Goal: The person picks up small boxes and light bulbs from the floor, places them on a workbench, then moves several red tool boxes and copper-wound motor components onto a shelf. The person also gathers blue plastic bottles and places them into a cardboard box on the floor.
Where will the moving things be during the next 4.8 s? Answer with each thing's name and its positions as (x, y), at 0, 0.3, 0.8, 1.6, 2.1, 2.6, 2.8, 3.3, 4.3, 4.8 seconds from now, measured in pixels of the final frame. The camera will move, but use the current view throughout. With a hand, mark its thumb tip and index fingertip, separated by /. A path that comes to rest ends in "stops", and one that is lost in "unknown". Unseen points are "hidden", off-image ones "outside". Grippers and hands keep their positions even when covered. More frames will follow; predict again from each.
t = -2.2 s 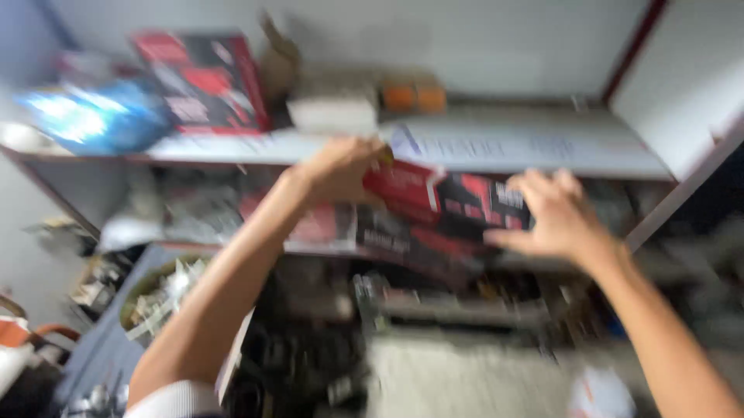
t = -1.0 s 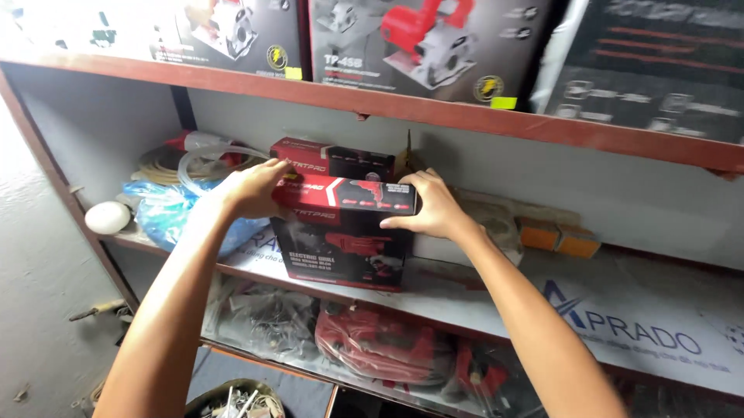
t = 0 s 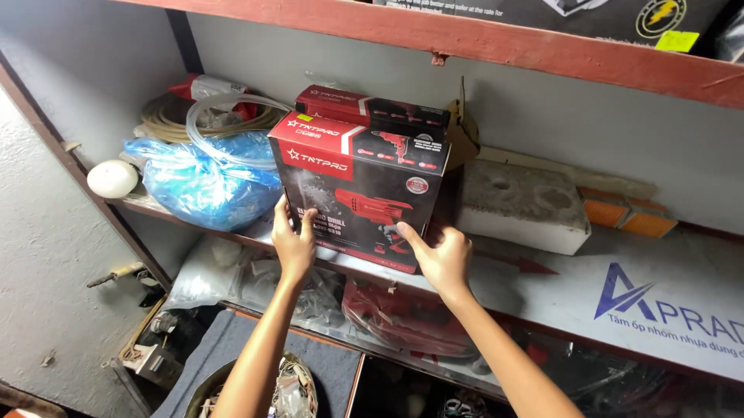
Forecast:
left hand: (313, 208)/(288, 190) (307, 209)/(279, 198) (307, 217)/(287, 205) (336, 217)/(297, 191) (665, 354)/outside unknown
right hand: (402, 228)/(415, 229) (409, 243)/(420, 219) (394, 252)/(405, 226) (422, 241)/(440, 209) (711, 388)/outside unknown

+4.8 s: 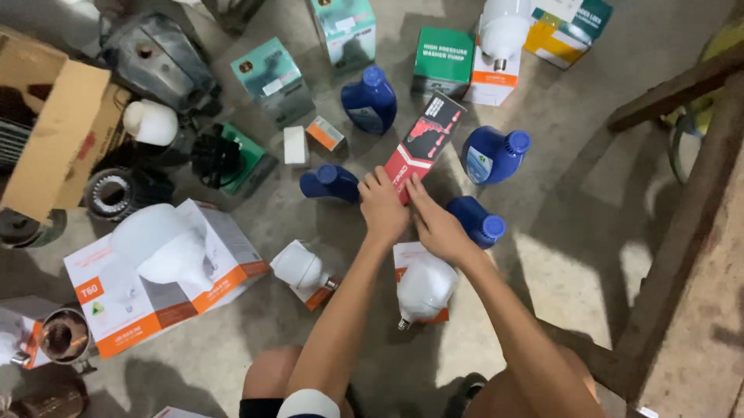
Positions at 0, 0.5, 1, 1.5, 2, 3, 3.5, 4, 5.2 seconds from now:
red and black drill box: (421, 145) (421, 147) (528, 34) hidden hidden hidden hidden hidden hidden
left hand: (409, 197)/(383, 172) (412, 182)/(386, 161) (441, 127)/(400, 35) unknown
right hand: (415, 217)/(409, 181) (446, 207)/(467, 179) (533, 179)/(582, 120) unknown

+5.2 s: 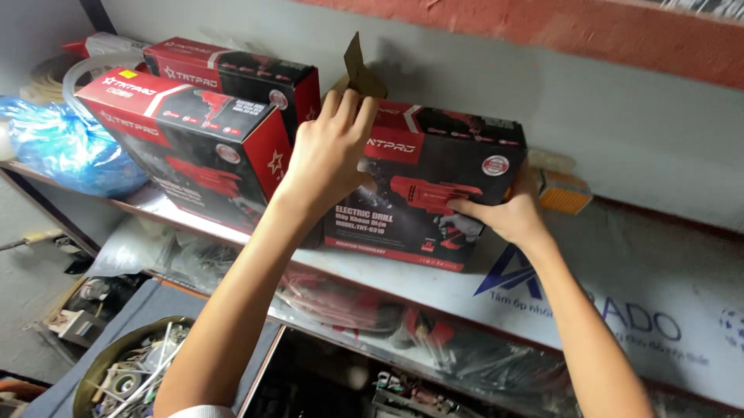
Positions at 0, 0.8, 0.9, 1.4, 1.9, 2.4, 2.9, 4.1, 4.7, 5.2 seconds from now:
red and black drill box: (421, 186) (399, 229) (399, 227) (407, 235) (424, 233) (612, 264) (685, 278) hidden hidden hidden
left hand: (370, 189)/(371, 104) (395, 215)/(394, 126) (393, 219)/(387, 131) (389, 224)/(386, 130) (385, 219)/(314, 171) (483, 288)/(473, 236) (546, 307)/(534, 253) unknown
right hand: (454, 203)/(486, 153) (434, 247)/(450, 206) (431, 246)/(449, 210) (430, 254)/(467, 196) (454, 266)/(484, 212) (629, 308)/(650, 276) (659, 342)/(684, 324) unknown

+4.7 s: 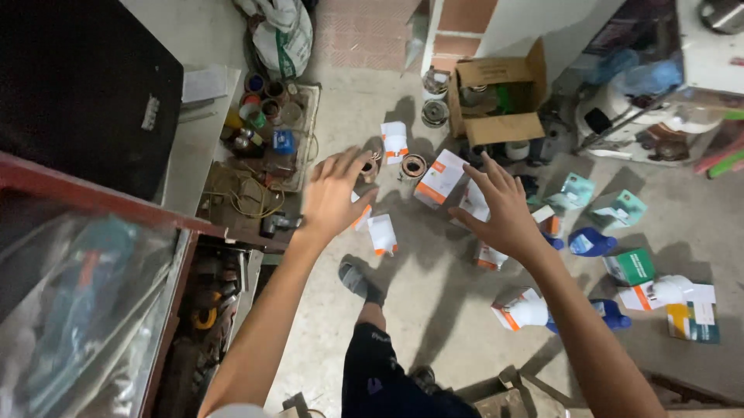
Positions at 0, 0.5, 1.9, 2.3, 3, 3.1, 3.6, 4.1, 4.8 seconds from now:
brown motor stator with pale lead wires: (367, 166) (367, 166) (361, 172) (352, 165) (346, 176) (346, 172) (300, 304) outside hidden
left hand: (370, 193)/(366, 154) (364, 173)/(350, 147) (372, 183)/(357, 165) (361, 178)/(347, 158) (368, 192)/(330, 164) (364, 184)/(314, 151) (346, 295)/(204, 321) unknown
right hand: (455, 216)/(468, 169) (393, 173)/(393, 152) (386, 174)/(388, 160) (381, 178)/(387, 185) (360, 171)/(338, 184) (359, 171)/(336, 185) (281, 242)/(250, 287) outside outside

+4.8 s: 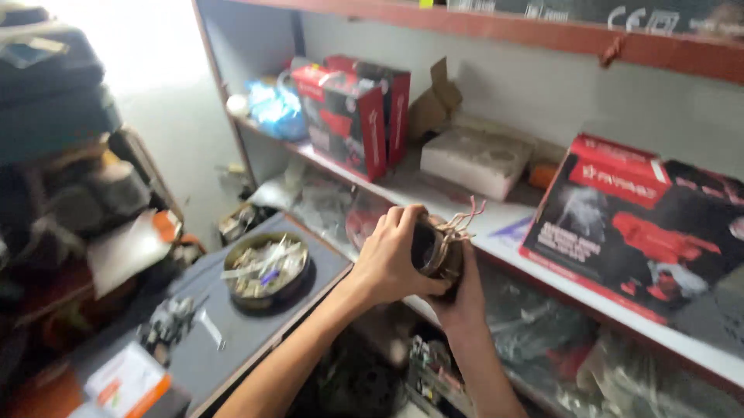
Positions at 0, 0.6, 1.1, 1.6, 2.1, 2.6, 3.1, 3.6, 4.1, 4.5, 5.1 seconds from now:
brown motor stator with pale lead wires: (438, 253) (453, 120) (462, 122) (473, 116) (482, 116) (478, 123) (458, 112) (453, 113) (453, 110) (455, 105) (449, 111)
left hand: (440, 283)/(421, 207) (453, 129)/(438, 84) (469, 103)/(459, 80) (490, 107)/(470, 77) (490, 139)/(468, 99) (485, 144)/(460, 104) (463, 127)/(441, 89) (465, 134)/(439, 98) (464, 132)/(439, 98) (461, 134)/(430, 102) (490, 240)/(509, 196)
right hand: (470, 242)/(439, 232) (483, 114)/(471, 107) (487, 105)/(483, 118) (451, 138)/(495, 103) (470, 141)/(493, 122) (472, 154)/(495, 129) (459, 147)/(474, 127) (442, 169)/(472, 135) (444, 165)/(473, 131) (466, 160)/(480, 155) (498, 256)/(515, 239)

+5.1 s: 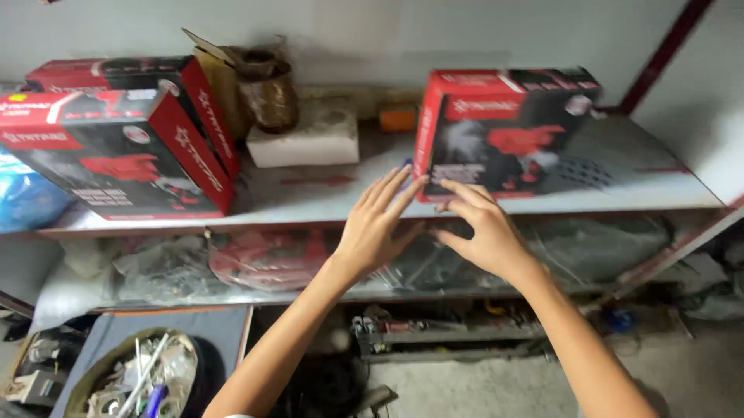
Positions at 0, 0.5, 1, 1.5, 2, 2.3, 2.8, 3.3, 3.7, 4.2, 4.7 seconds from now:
left hand: (419, 225)/(420, 175) (661, 408)/(731, 341) outside outside outside outside outside outside outside outside outside
right hand: (435, 236)/(439, 211) outside/(737, 352) outside outside outside outside outside outside outside outside outside

